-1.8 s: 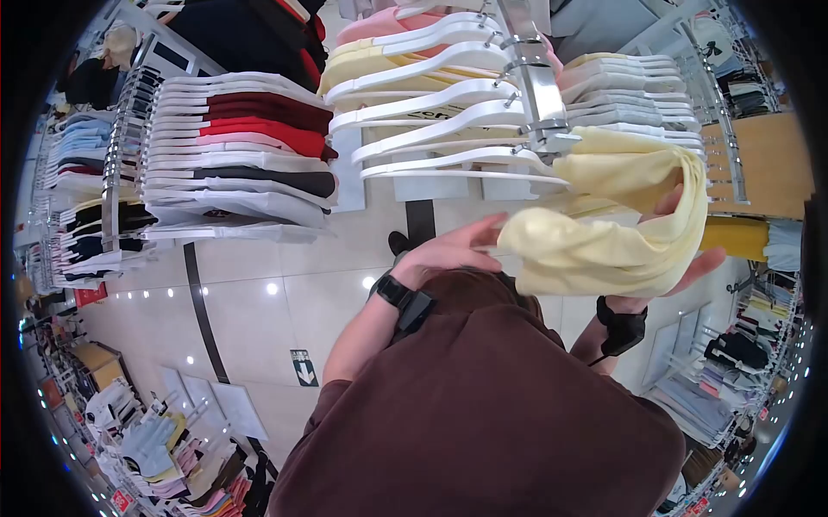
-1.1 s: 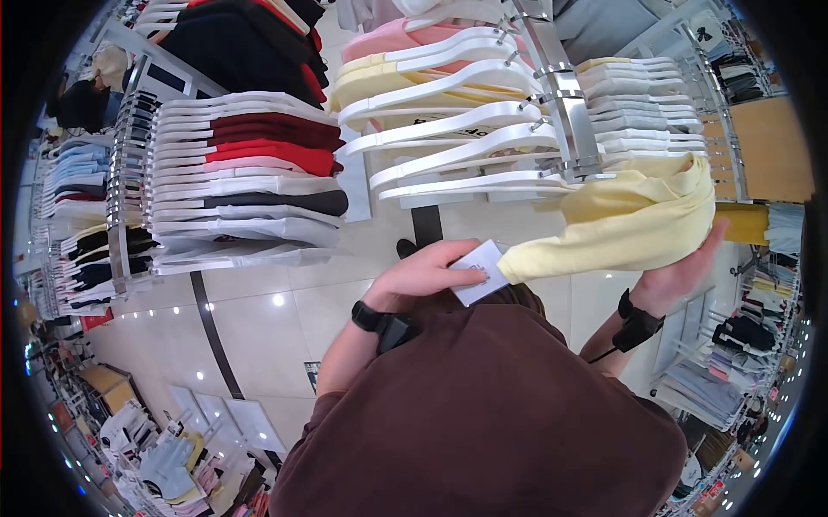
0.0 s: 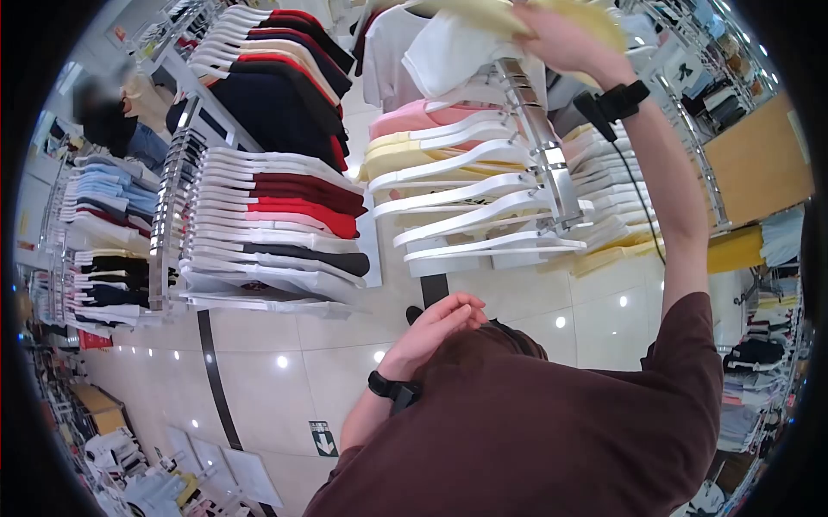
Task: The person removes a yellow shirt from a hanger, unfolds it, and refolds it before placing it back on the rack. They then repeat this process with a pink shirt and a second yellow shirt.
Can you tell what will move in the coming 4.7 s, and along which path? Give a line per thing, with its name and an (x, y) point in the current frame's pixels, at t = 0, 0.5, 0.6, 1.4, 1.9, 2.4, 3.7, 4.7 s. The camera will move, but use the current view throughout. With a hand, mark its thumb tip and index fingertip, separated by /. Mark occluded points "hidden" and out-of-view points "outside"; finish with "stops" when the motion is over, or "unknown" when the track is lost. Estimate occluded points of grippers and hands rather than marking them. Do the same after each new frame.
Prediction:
pale yellow T-shirt: (543, 16) (473, 43) (473, 43) (473, 43) (473, 43) (473, 43) (473, 43) hidden
pale yellow T-shirt: (433, 168) (433, 168) (433, 168) (433, 168) (448, 177) (459, 179) (452, 267) (485, 319)
left hand: (467, 308)/(482, 306) (376, 272)/(387, 265) (355, 245)/(361, 235) (370, 249)/(376, 246) (376, 166)/(364, 145) (375, 176)/(377, 166) (384, 238)/(391, 236) (444, 346)/(447, 326)
right hand: (531, 40)/(522, 11) (544, 91)/(543, 83) (553, 142)/(553, 143) (536, 157)/(534, 144) (550, 172)/(547, 172) (557, 178)/(542, 182) (518, 255)/(508, 256) (536, 321)/(533, 314)

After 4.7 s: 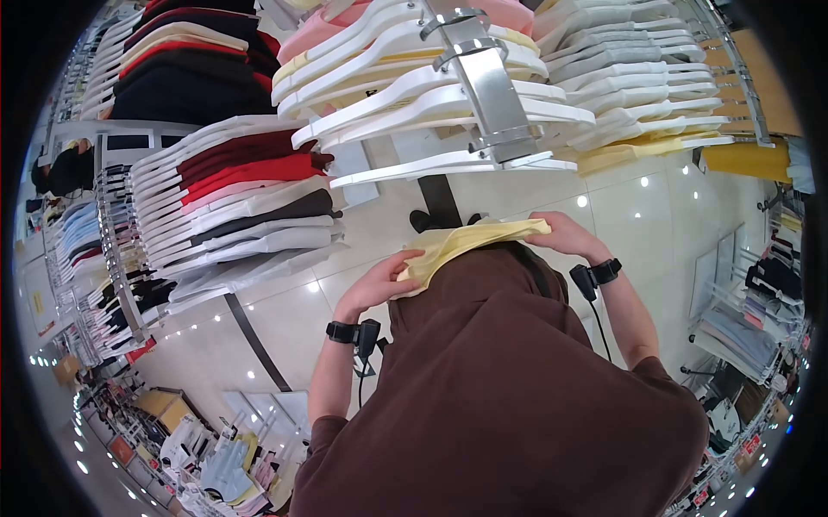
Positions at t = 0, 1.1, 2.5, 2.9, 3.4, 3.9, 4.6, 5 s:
pale yellow T-shirt: (468, 240) (495, 257) (505, 229) (510, 232) (509, 233) (510, 240) (542, 288) (528, 269)
left hand: (419, 283)/(422, 255) (450, 325)/(454, 305) (471, 250)/(472, 235) (485, 254)/(487, 235) (479, 258)/(479, 236) (473, 263)/(471, 246) (486, 334)/(520, 320) (474, 309)/(481, 303)
right hand: (529, 238)/(526, 228) (557, 275)/(548, 270) (552, 220)/(535, 212) (555, 223)/(537, 205) (548, 232)/(542, 220) (562, 242)/(559, 232) (607, 278)/(589, 285) (604, 252)/(585, 252)

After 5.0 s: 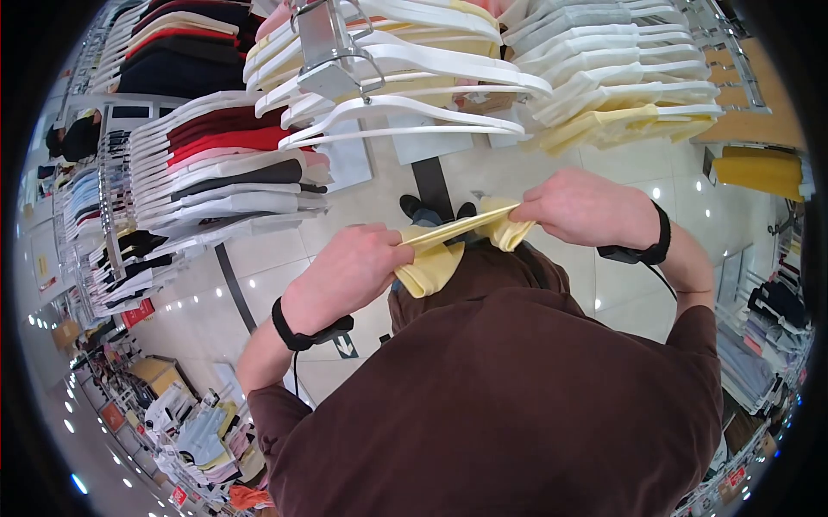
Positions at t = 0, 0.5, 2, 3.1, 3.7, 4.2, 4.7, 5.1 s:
pale yellow T-shirt: (459, 235) (459, 213) (446, 206) (461, 237) (457, 206) (448, 210) (441, 203) (444, 218)
left hand: (391, 269)/(400, 265) (379, 262)/(381, 261) (393, 242)/(374, 237) (442, 260)/(434, 249) (449, 215)/(441, 206) (442, 212)/(425, 175) (437, 222)/(408, 176) (442, 233)/(436, 205)
right hand: (546, 221)/(523, 220) (549, 206)/(544, 206) (517, 212)/(520, 198) (488, 252)/(493, 242) (464, 212)/(474, 209) (458, 222)/(452, 208) (451, 237)/(441, 199) (465, 237)/(447, 213)

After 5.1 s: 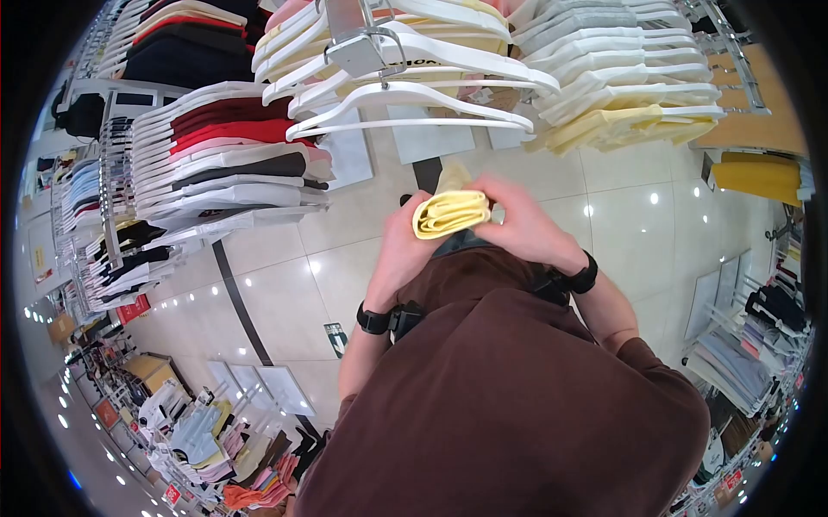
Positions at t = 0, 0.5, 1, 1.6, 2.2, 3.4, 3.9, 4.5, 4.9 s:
pale yellow T-shirt: (452, 212) (488, 187) (538, 168) hidden outside stops
pale yellow T-shirt: (437, 28) (437, 28) (437, 28) (437, 28) (437, 28) (313, 50) (313, 59) (380, 117) (416, 188)
left hand: (450, 225)/(444, 198) (502, 215)/(493, 183) (426, 209)/(430, 164) (293, 167)/(300, 140) (235, 133)/(236, 115) (262, 70)/(264, 61) (271, 73)/(280, 63) (305, 118)/(314, 113) (316, 211)/(317, 208)
right hand: (475, 229)/(458, 204) (458, 241)/(453, 209) (551, 172)/(544, 156) unknown

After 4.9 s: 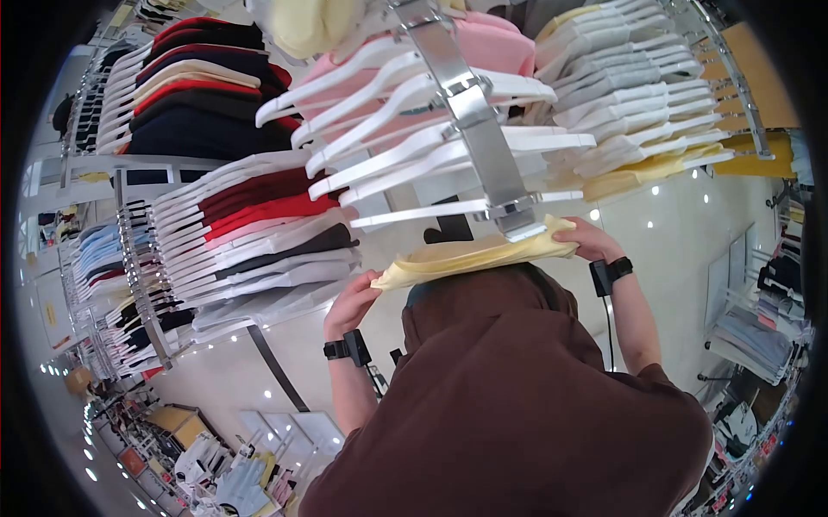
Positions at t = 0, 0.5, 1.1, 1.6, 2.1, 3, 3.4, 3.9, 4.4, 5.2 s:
pale yellow T-shirt: (472, 256) (504, 286) (518, 291) (520, 282) (517, 269) (517, 282) (525, 309) (522, 273) (519, 278) (502, 265)
left hand: (379, 290)/(380, 286) (459, 333)/(456, 303) (485, 348)/(487, 327) (490, 320)/(481, 313) (484, 290)/(486, 272) (500, 311)/(492, 302) (526, 342)/(518, 325) (533, 289)/(518, 287) (549, 310)/(535, 274) (526, 285)/(509, 250)
right hand: (552, 238)/(541, 228) (564, 314)/(558, 302) (577, 306)/(577, 298) (580, 284)/(577, 280) (573, 274)/(555, 264) (573, 289)/(564, 280) (568, 330)/(558, 316) (537, 282)/(534, 273) (536, 290)/(525, 272) (532, 327)/(522, 270)

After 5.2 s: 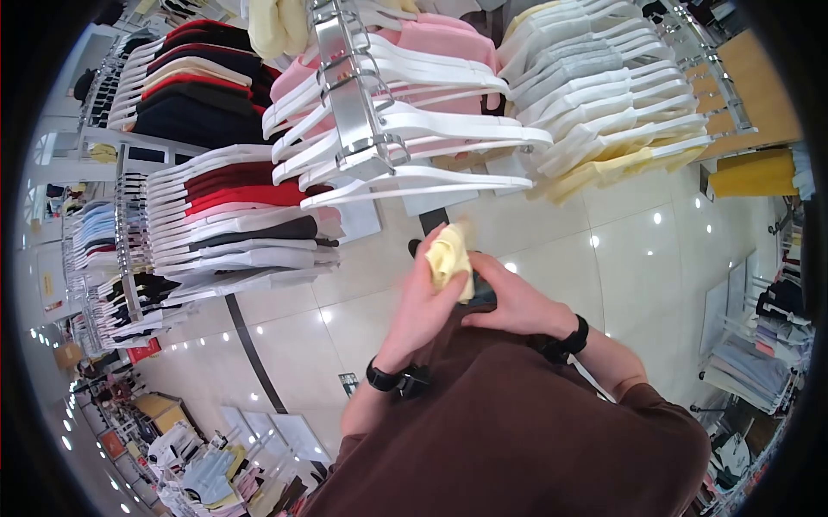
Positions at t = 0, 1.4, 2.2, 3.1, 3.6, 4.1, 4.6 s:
pale yellow T-shirt: (449, 258) outside outside stops
pink T-shirt: (395, 65) (395, 65) (415, 71) (386, 89) (434, 115) (420, 125) hidden
bunch of white hangers: (401, 123) (401, 123) (401, 123) (401, 123) (414, 121) (412, 123) (424, 143)
left hand: (458, 273)/(445, 236) (297, 247)/(306, 225) (270, 90)/(275, 71) (293, 18)/outside outside (305, 70)/(315, 67) (308, 118)/(321, 104)
right hand: (467, 320)/(459, 259) outside (434, 49)/(432, 31) (392, 37)/(398, 30) (405, 49)/(392, 39) (415, 46)/(418, 42) (433, 66)/(435, 62)

